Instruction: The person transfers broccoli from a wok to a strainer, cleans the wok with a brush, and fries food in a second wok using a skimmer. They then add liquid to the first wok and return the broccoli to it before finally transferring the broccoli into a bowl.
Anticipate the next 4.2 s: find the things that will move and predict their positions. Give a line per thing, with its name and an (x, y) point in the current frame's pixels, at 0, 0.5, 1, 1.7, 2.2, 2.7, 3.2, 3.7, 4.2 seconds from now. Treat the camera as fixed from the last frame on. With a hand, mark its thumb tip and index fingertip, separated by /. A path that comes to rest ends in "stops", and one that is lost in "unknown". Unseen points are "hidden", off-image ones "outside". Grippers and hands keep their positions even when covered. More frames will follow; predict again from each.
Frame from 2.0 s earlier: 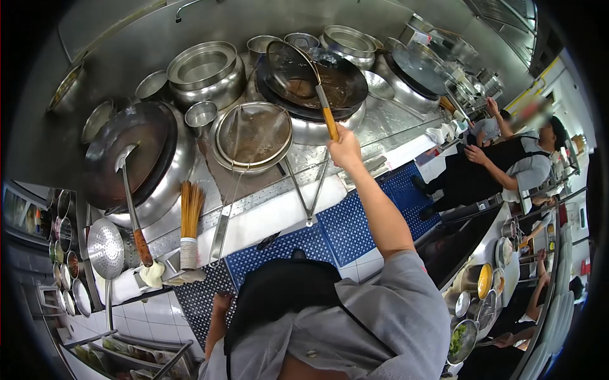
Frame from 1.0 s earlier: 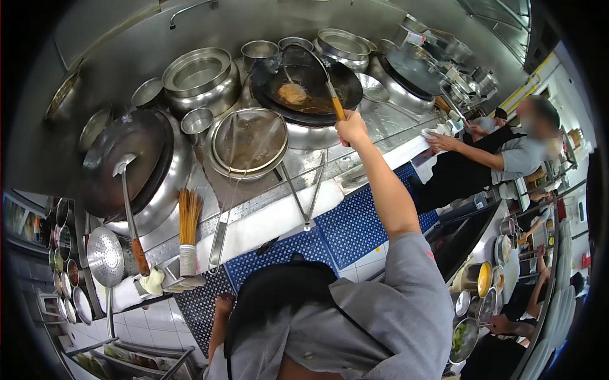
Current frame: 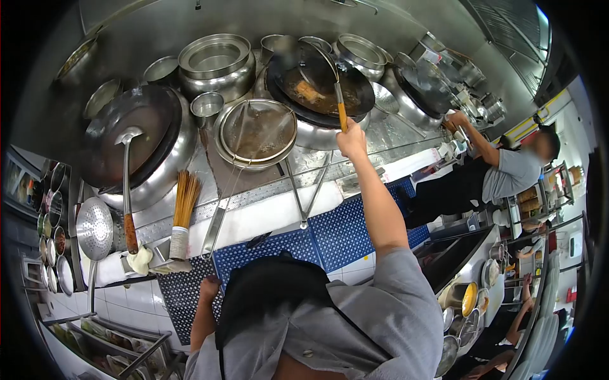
wire skimmer with wooden handle: (324, 72) (325, 85) (298, 77) (340, 77) (330, 83) (305, 97) (296, 97) (313, 84) (312, 88)
fine mesh strainer with metal handle: (254, 137) (254, 137) (254, 137) (254, 137) (254, 137) (253, 138) (246, 90) (284, 16) (286, 19)
piece of golden fried food: (307, 92) (293, 90) (298, 90) (323, 89) (315, 91) hidden hidden hidden hidden
left hand: (220, 281)/(219, 279) (220, 294)/(221, 295) (220, 282)/(218, 281) (219, 289)/(217, 289) (215, 280)/(217, 283) (209, 225)/(228, 227) (231, 220)/(246, 231) (307, 183)/(301, 151) (295, 149)/(298, 126)
right hand: (344, 133)/(345, 124) (344, 124)/(344, 124) (319, 147)/(323, 129) (350, 124)/(353, 119) (337, 135)/(344, 120) (284, 159)/(294, 147) (265, 175)/(259, 168) (304, 45)/(303, 47) (326, 51)/(323, 42)

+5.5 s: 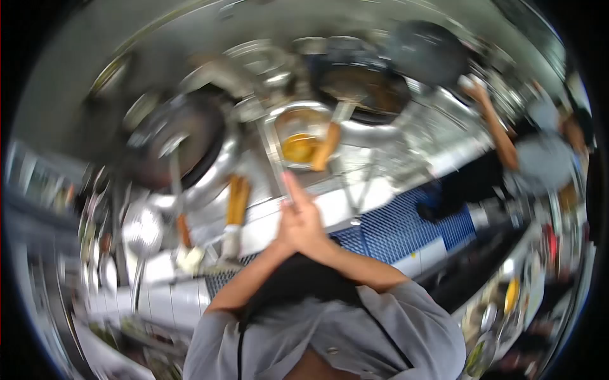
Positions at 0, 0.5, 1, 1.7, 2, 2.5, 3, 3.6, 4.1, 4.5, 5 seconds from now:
wire skimmer with wooden handle: (346, 99) (346, 99) (346, 99) (346, 99) (351, 97) (349, 96) (339, 83) (337, 83) (337, 84) (339, 85) (344, 87)
fine mesh strainer with metal handle: (233, 84) (189, 97) (193, 101) (224, 71) (287, 56) (406, 72) (385, 91) (355, 62) (406, 65) (388, 94) (364, 70)
left hand: (317, 222)/(312, 203) (302, 257)/(298, 237) (312, 267)/(317, 254) (341, 240)/(346, 226) (339, 174)/(333, 153) (326, 142)/(328, 118) (301, 113)/(308, 92) (303, 124)/(306, 102) (304, 127)/(307, 106) (307, 125)/(309, 106) (322, 141)/(320, 120)
right hand: (285, 205)/(288, 174) (242, 226)/(242, 198) (249, 227)/(252, 196) (280, 213)/(289, 180) (326, 176)/(338, 148) (419, 119)/(417, 118) (406, 119)/(402, 118) (386, 96)/(384, 96) (431, 113)/(426, 112) (421, 119)/(419, 119) (400, 98)/(398, 98)

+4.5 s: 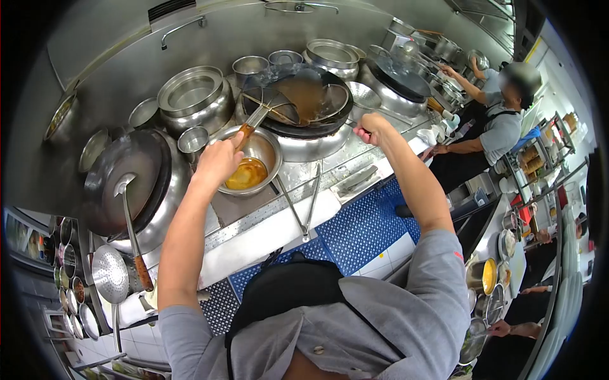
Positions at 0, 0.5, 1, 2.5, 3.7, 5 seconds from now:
wire skimmer with wooden handle: (269, 106) (274, 108) (290, 111) (260, 138) (283, 110) (292, 104)
fine mesh strainer with metal handle: (325, 104) (300, 84) (282, 45) (241, 157) (241, 157) (228, 153)
left hand: (239, 155)/(239, 134) (256, 167)/(252, 147) (278, 179)/(276, 156) (228, 290)/(221, 276) (207, 243)/(197, 219) (181, 245)/(182, 230)
right hand: (359, 126)/(356, 127) (335, 108)/(333, 109) (323, 71)/(321, 71) (218, 282)/(215, 277) (289, 156)/(306, 147) (296, 149)/(307, 140)

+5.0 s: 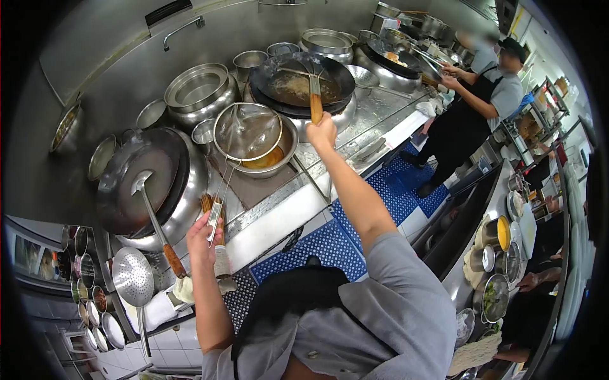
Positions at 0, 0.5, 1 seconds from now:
wire skimmer with wooden handle: (309, 80) (300, 95) (300, 101)
left hand: (211, 226)/(210, 212) (217, 226)/(212, 212) (229, 221)/(218, 200)
right hand: (313, 124)/(321, 115) (274, 160)/(291, 147) (308, 213)/(313, 204)

